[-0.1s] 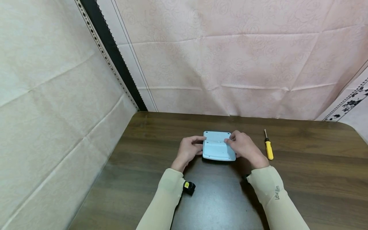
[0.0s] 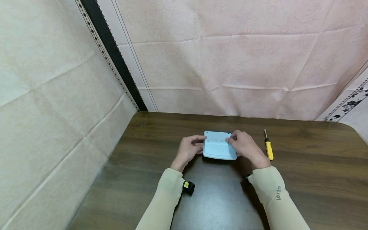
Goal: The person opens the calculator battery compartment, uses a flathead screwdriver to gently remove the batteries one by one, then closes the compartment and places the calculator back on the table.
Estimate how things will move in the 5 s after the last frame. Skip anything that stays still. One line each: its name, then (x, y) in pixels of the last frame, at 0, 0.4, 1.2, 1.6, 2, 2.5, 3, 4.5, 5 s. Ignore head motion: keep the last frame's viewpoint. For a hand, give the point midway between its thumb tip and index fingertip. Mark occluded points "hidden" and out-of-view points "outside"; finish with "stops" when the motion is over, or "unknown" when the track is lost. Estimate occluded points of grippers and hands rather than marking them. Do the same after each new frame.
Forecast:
light blue calculator: (220, 146) (221, 143) (220, 134) (218, 133) (217, 133) (215, 135) (214, 136) (215, 141) (214, 142)
left hand: (205, 142) (205, 139) (203, 133) (202, 131) (200, 131) (199, 131) (198, 133) (199, 138) (199, 138)
right hand: (227, 140) (230, 135) (233, 133) (231, 130) (229, 129) (229, 129) (227, 131) (226, 136) (226, 136)

